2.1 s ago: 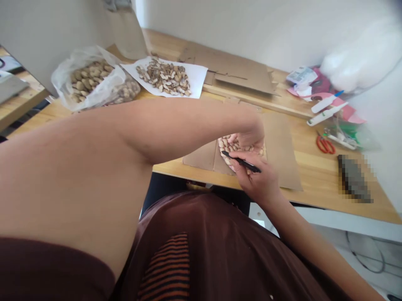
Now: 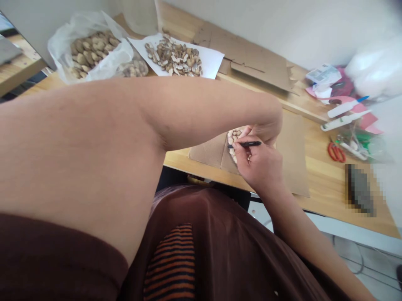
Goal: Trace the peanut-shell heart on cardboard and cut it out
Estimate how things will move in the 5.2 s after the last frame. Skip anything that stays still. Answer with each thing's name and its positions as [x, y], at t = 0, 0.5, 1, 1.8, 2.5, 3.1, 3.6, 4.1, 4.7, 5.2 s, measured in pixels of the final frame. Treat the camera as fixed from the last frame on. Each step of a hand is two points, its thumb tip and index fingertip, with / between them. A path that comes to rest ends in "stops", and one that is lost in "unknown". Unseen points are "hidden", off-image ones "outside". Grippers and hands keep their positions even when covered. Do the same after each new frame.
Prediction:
black pen: [245, 145] [250, 156] [259, 169] [274, 186] [284, 195] [308, 176] [303, 170] [309, 162] [266, 143] [254, 137]
peanut-shell heart: [250, 146] [250, 146] [250, 146] [250, 146] [250, 146] [250, 146] [256, 151] [251, 104] [231, 103] [230, 107]
left hand: [249, 135]/[271, 147] [248, 139]/[264, 156] [252, 143]/[266, 154] [248, 144]/[262, 154] [265, 125]/[277, 117] [235, 129]/[240, 118] [247, 128]/[245, 116] [236, 77]/[237, 66] [220, 84]/[213, 75] [217, 92]/[211, 83]
right hand: [238, 145]/[236, 143] [242, 156]/[240, 154] [250, 168]/[248, 166] [263, 184]/[263, 180] [271, 192]/[272, 189] [296, 174]/[295, 165] [293, 163]/[292, 159] [325, 164]/[308, 155] [261, 139]/[251, 134] [247, 136]/[242, 134]

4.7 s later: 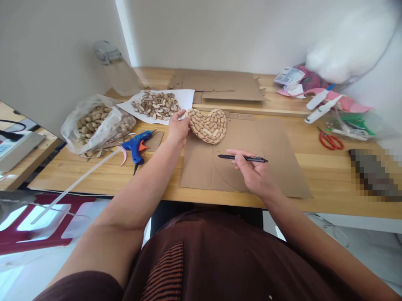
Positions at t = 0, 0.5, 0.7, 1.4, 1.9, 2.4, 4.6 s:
black pen: [243, 158] [233, 154] [232, 154] [231, 155] [233, 157] [237, 161] [244, 192]
left hand: [193, 116]/[186, 111] [194, 122]/[187, 116] [194, 123]/[188, 117] [193, 124]/[188, 117] [194, 124]/[188, 117] [194, 124]/[188, 117] [197, 122]/[189, 112]
right hand: [237, 156]/[229, 152] [225, 155]/[223, 153] [225, 154]/[222, 153] [224, 155]/[221, 154] [225, 157]/[222, 157] [229, 161]/[225, 159] [242, 222]/[227, 204]

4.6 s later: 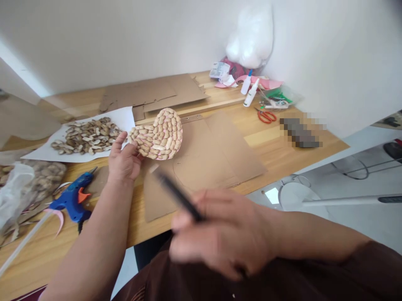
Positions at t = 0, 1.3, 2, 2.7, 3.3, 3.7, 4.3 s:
black pen: [192, 212] [232, 139] hidden hidden hidden hidden hidden
peanut-shell heart: [158, 137] [189, 154] [249, 126] [302, 93] [290, 96] [297, 97] [293, 96]
left hand: [141, 143]/[128, 134] [165, 150]/[160, 132] [162, 148]/[160, 141] stops
right hand: [197, 248]/[171, 242] [221, 143]/[221, 139] [271, 123]/[272, 124] [313, 99]/[320, 97] [308, 96]/[305, 100] [310, 95]/[311, 98] [300, 111]/[298, 113]

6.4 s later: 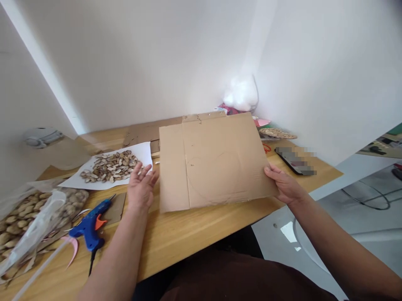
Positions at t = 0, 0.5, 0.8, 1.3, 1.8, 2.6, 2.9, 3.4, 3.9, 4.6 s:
cardboard sheet with flaps: [214, 161] [207, 150] [200, 151] [196, 143] [191, 139] [167, 132] [162, 125] [155, 132] [151, 131] [137, 133]
red-handled scissors: [266, 148] [266, 148] [266, 148] [266, 148] [266, 148] [266, 148] [266, 148] [260, 146] [262, 143] [184, 172]
left hand: [153, 169]/[145, 164] [159, 176]/[167, 172] [168, 179]/[167, 174] [165, 177]/[164, 172] [170, 178]/[175, 172] [176, 167]/[180, 163] [174, 161]/[176, 159] [166, 163]/[171, 162] [161, 162]/[168, 160] [152, 160]/[161, 158]
right hand: [263, 168]/[257, 162] [258, 156]/[252, 149] [254, 152]/[246, 149] [233, 163]/[229, 162] [220, 156]/[219, 156] [205, 150]/[203, 153] [232, 151]/[231, 153] [262, 148]/[265, 149] [259, 148]/[258, 151] [181, 180]/[183, 177]

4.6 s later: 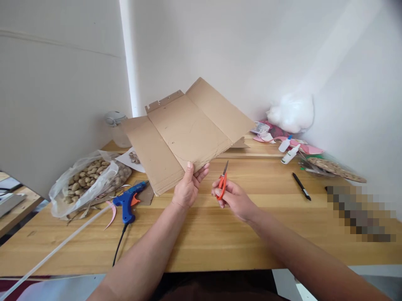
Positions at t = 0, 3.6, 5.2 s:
red-handled scissors: [222, 183] [230, 181] [235, 180]
left hand: [192, 161]/[199, 161] [211, 180]/[217, 178] [210, 178]/[217, 174]
right hand: [214, 189]/[215, 187] [224, 178]/[218, 189] [230, 174]/[220, 186]

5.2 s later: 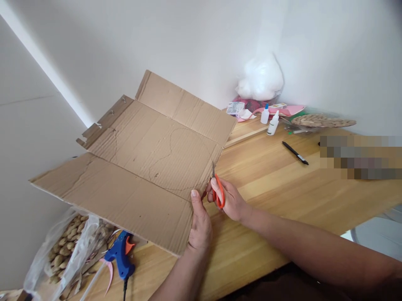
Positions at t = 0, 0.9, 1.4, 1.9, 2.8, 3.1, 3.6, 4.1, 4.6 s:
cardboard sheet with flaps: [153, 151] [156, 155] [155, 154] [157, 150] [158, 149] [159, 148] [162, 149] stops
red-handled scissors: [217, 186] [217, 186] [216, 187] [219, 184] stops
right hand: [213, 179]/[209, 193] [213, 181]/[212, 193] [212, 178]/[208, 192] [215, 174]/[210, 190] [215, 176]/[216, 191] [218, 173]/[214, 189] [219, 172]/[217, 189] [218, 173]/[219, 189] [217, 173]/[214, 188]

